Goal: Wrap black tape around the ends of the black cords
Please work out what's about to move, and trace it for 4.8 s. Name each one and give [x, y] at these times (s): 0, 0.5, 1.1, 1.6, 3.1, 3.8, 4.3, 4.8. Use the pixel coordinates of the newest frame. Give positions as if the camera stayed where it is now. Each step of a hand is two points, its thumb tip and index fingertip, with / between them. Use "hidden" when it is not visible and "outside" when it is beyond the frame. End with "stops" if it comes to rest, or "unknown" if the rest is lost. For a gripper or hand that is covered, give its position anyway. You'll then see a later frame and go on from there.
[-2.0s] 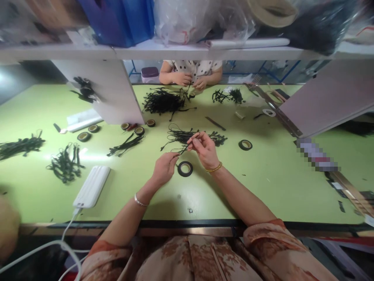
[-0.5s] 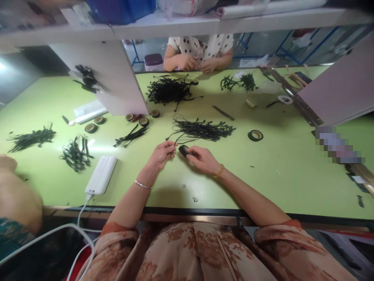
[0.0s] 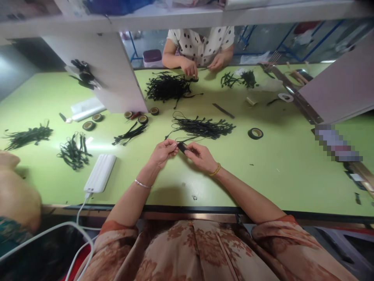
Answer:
black tape roll: [182, 148] [182, 148] [184, 147] [185, 146] [192, 144] [189, 152] [191, 153] [191, 163]
black cord: [178, 142] [178, 143] [183, 143] [184, 142] [188, 152] [184, 145] [195, 149] [191, 153]
left hand: [180, 145]/[177, 145] [181, 146]/[177, 147] [184, 149]/[181, 147] [180, 148]/[180, 149] [184, 154]/[185, 155] [182, 146]/[177, 149] [183, 150]/[182, 155] [184, 159]/[187, 160]
right hand: [186, 153]/[187, 154] [185, 154]/[187, 155] [184, 152]/[185, 151] [187, 151]/[187, 149] [192, 150]/[196, 137] [192, 158]/[189, 150] [202, 141]/[203, 139] [187, 154]/[187, 152]

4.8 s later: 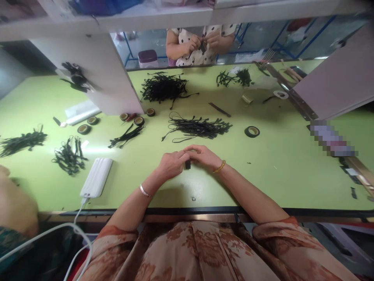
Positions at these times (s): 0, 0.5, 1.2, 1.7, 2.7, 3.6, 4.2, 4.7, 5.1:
black tape roll: [188, 164] [191, 145] [184, 149] [188, 152] [191, 148] [187, 151] [189, 163] [190, 146] [194, 148]
black cord: [188, 154] [193, 156] [183, 141] [185, 146] [193, 159] [184, 143] [190, 153] [191, 156] [185, 151]
left hand: [181, 160]/[185, 161] [187, 159]/[186, 162] [178, 144]/[174, 151] [179, 150]/[180, 154] [192, 161]/[187, 163] [180, 144]/[175, 151] [188, 159]/[182, 165] [188, 159]/[184, 163] [184, 150]/[180, 159]
right hand: [184, 155]/[184, 153] [195, 145]/[202, 138] [188, 157]/[188, 154] [195, 147]/[194, 145] [189, 151]/[194, 142] [189, 158]/[191, 153] [187, 152]/[187, 154] [191, 150]/[193, 141] [196, 154]/[198, 138]

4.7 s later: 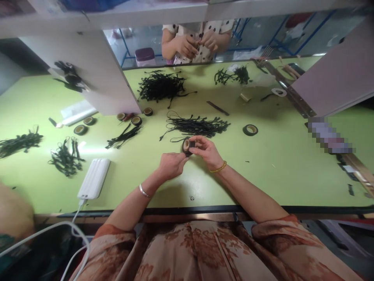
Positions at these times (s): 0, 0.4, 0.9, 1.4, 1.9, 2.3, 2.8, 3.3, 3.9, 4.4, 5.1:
black cord: [189, 156] [183, 151] [178, 144] [189, 144] [187, 147] [189, 149] [191, 157] [179, 149] [182, 146] [191, 155] [178, 145]
left hand: [186, 159]/[182, 163] [182, 150]/[178, 159] [177, 143]/[173, 153] [182, 149]/[179, 158] [180, 153]/[180, 154] [182, 154]/[181, 157] [187, 161]/[184, 165] [180, 147]/[177, 155] [178, 150]/[179, 153] [186, 159]/[184, 161] [177, 143]/[172, 154]
right hand: [189, 150]/[191, 141] [194, 154]/[196, 138] [184, 157]/[186, 150] [185, 150]/[185, 143] [184, 153]/[182, 149] [192, 149]/[184, 142] [192, 148]/[195, 141] [189, 155]/[192, 144] [187, 152]/[190, 145] [192, 141]/[187, 141] [191, 156]/[194, 146]

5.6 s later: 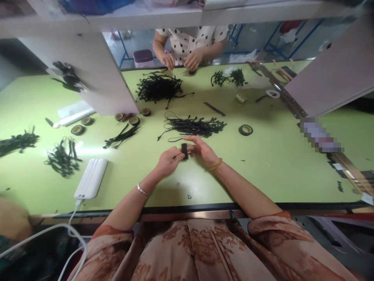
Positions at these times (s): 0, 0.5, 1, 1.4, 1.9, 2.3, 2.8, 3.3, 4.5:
black cord: [181, 153] [186, 157] [178, 145] [185, 149] [178, 153] [185, 157] [178, 144] [178, 146] [178, 154]
left hand: [183, 154]/[180, 160] [185, 159]/[182, 161] [176, 145]/[171, 156] [182, 149]/[174, 160] [182, 155]/[181, 157] [183, 158]/[183, 159] [176, 146]/[173, 153] [180, 149]/[176, 157] [179, 153]/[177, 157]
right hand: [194, 137]/[184, 141] [186, 148]/[192, 140] [188, 152]/[193, 144] [188, 145]/[182, 141] [184, 148]/[187, 139] [187, 145]/[193, 138] [187, 147]/[193, 146] [184, 152]/[184, 141] [192, 137]/[188, 142]

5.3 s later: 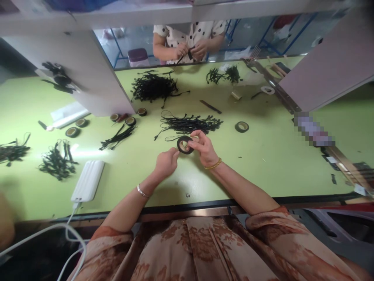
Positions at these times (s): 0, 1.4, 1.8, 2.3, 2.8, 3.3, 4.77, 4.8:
black tape roll: [185, 145] [184, 147] [184, 146] [180, 150] [182, 150] [185, 145] [180, 152] [181, 152]
black cord: [179, 152] [185, 157] [175, 148] [176, 146] [182, 157] [180, 153] [176, 151] [177, 151]
left hand: [178, 153]/[177, 158] [184, 159]/[180, 161] [176, 148]/[175, 156] [175, 148]/[174, 153] [183, 158]/[179, 160] [178, 155]/[176, 159] stops
right hand: [188, 143]/[193, 137] [184, 145]/[190, 137] [187, 146]/[192, 140] [182, 146]/[182, 143] [180, 147]/[185, 141] [187, 143]/[194, 137] [183, 144]/[177, 145] [182, 145]/[178, 144]

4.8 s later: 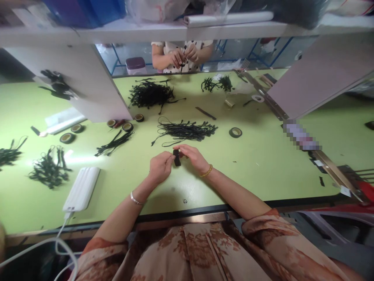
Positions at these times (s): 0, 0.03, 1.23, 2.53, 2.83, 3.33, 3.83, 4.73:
black tape roll: [177, 158] [178, 158] [178, 157] [181, 162] [181, 164] [182, 165] [180, 165] [181, 155]
left hand: [173, 157]/[172, 162] [174, 158]/[173, 163] [167, 154]/[167, 157] [175, 157]/[171, 160] [173, 155]/[170, 162] stops
right hand: [180, 149]/[175, 150] [179, 151]/[175, 150] [175, 153]/[178, 153] [175, 160]/[175, 159] [174, 161]/[174, 160] [176, 162]/[175, 161] [173, 161]/[175, 159] [180, 154]/[179, 156]

